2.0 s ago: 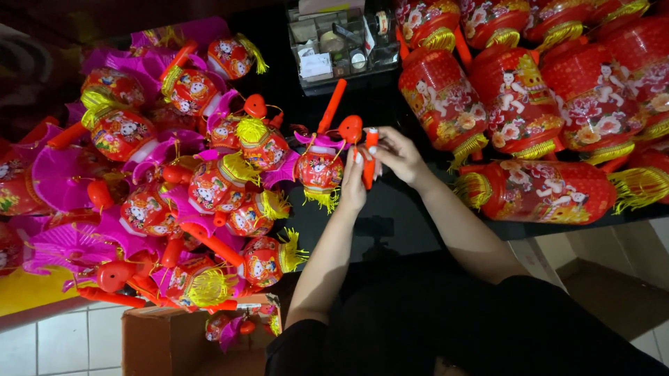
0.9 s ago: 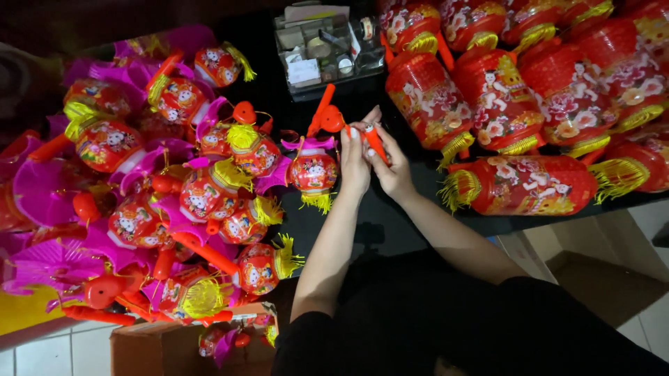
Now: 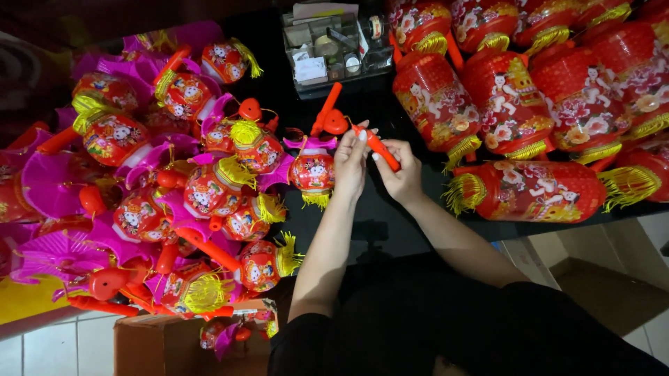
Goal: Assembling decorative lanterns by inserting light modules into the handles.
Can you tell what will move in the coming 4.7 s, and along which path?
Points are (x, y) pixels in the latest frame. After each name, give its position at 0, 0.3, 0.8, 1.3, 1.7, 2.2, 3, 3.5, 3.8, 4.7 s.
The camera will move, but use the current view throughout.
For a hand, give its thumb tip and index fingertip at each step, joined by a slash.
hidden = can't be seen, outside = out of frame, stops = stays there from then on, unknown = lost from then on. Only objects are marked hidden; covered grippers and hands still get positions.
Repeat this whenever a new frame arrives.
left hand: (363, 134)/(364, 123) (368, 135)/(362, 121) (370, 136)/(368, 131) (370, 138)/(369, 129) (371, 138)/(369, 126) (376, 142)/(366, 123) (369, 141)/(374, 129) (372, 143)/(375, 128) (372, 140)/(376, 126) (373, 142)/(381, 129)
right hand: (376, 156)/(382, 143) (375, 155)/(380, 144) (378, 154)/(377, 145) (380, 153)/(374, 147) (378, 154)/(377, 147) (380, 154)/(377, 149) (381, 152)/(377, 152) (385, 146)/(376, 155) (375, 158)/(380, 154) (385, 150)/(373, 148)

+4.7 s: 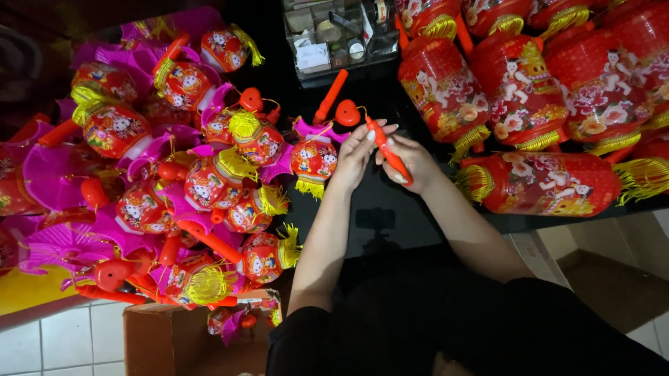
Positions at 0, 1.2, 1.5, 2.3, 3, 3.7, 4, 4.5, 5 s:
small round red lantern with magenta roof: (314, 159) (314, 159) (314, 159) (314, 159) (314, 159) (314, 159) (326, 146) (348, 163) (353, 173)
red plastic lantern handle: (389, 154) (387, 155) (387, 156) (389, 152) (389, 154) (385, 158) (384, 154) (397, 163) (405, 148)
left hand: (375, 133)/(384, 119) (375, 133)/(380, 121) (373, 135)/(379, 122) (372, 134)/(381, 118) (371, 135)/(378, 121) (373, 143)/(386, 126) (384, 150)/(383, 130) (336, 165)/(321, 146) (348, 178)/(338, 146)
right hand: (387, 141)/(375, 138) (380, 146)/(381, 139) (387, 146)/(377, 146) (392, 137)/(389, 171) (389, 143)/(379, 157) (385, 150)/(374, 154) (381, 157)/(379, 151) (399, 159)/(383, 147) (415, 133)/(388, 132)

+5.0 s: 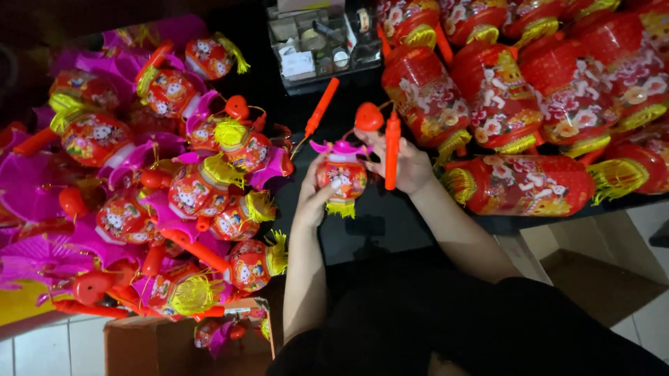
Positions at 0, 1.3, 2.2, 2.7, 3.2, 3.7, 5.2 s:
small round red lantern with magenta roof: (341, 176) (334, 173) (335, 172) (338, 167) (332, 163) (358, 166) (304, 164)
red plastic lantern handle: (392, 153) (386, 168) (371, 144) (376, 160) (381, 162) (388, 180) (376, 163)
left hand: (336, 183)/(326, 151) (349, 184)/(330, 161) (355, 187)/(317, 158) (313, 164)/(335, 155) (300, 169)/(340, 157) (326, 169)/(356, 172) (314, 188)/(298, 186)
right hand: (401, 137)/(374, 137) (370, 168)/(375, 164) (379, 181)/(372, 162) (380, 149)/(374, 134) (384, 144)/(366, 140) (376, 151)/(356, 144) (369, 162)/(360, 142)

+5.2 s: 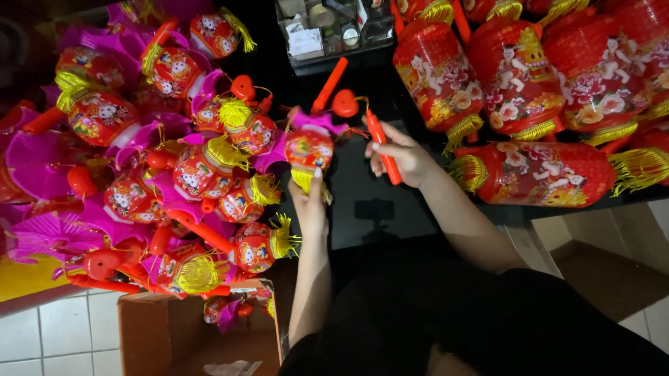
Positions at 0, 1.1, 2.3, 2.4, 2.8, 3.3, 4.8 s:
red plastic lantern handle: (384, 149) (384, 146) (379, 139) (385, 139) (392, 138) (391, 138) (380, 133)
left hand: (319, 173)/(303, 171) (372, 134)/(379, 117) (358, 137)/(361, 119) (360, 138)/(363, 120) (366, 141)/(371, 126) (365, 140)/(370, 125) (350, 134)/(354, 120)
right hand: (376, 148)/(367, 127) (384, 133)/(376, 131) (379, 145)/(388, 145) (388, 142)/(394, 131) (403, 135)/(411, 130) (408, 131)/(412, 124) (396, 132)/(405, 142)

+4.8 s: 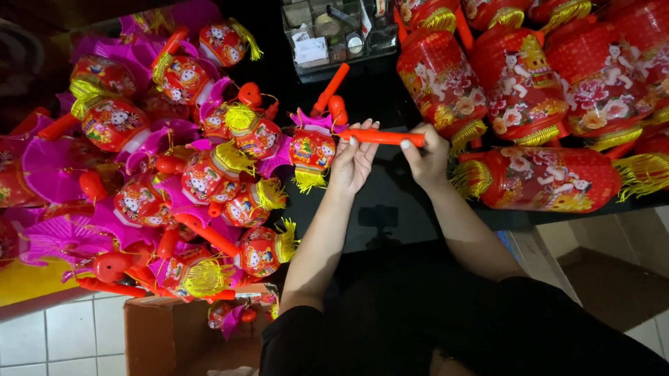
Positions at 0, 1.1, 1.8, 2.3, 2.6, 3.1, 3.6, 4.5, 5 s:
red plastic lantern handle: (384, 137) (382, 135) (385, 136) (363, 163) (364, 174) (373, 119) (384, 151) (384, 116) (383, 122)
blue and white battery: hidden hidden hidden (354, 131) (353, 140) (360, 156) (363, 146) (371, 117) (353, 112)
blue and white battery: hidden hidden hidden hidden hidden (369, 164) (374, 148) (373, 128) (373, 115)
left hand: (354, 138)/(358, 124) (353, 133)/(360, 123) (355, 133)/(361, 123) (346, 126)/(356, 122) (345, 124)/(359, 117) (360, 125)/(381, 129) (358, 124)/(377, 122) (357, 127)/(356, 116) (358, 125)/(355, 115)
right hand: (399, 136)/(409, 145) (395, 142)/(399, 135) (395, 136)/(405, 142) (370, 169)/(362, 168) (370, 177)/(362, 171) (372, 108)/(379, 103) (365, 159)/(378, 137) (375, 127)/(384, 112) (376, 123)/(377, 110)

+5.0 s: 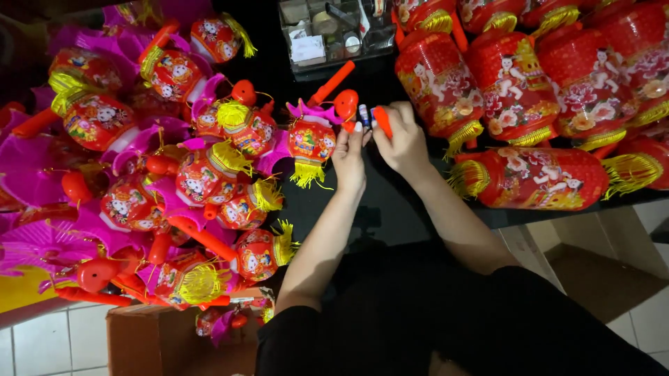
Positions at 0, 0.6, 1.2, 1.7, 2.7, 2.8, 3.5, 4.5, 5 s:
red plastic lantern handle: (384, 122) (384, 141) (386, 146) (390, 144) (385, 142) stops
right hand: (377, 122)/(378, 109) (389, 151)/(389, 146) (390, 153)/(391, 145) (399, 150)/(397, 142) (389, 149)/(395, 143) (389, 149)/(395, 144) (385, 146)/(395, 141) stops

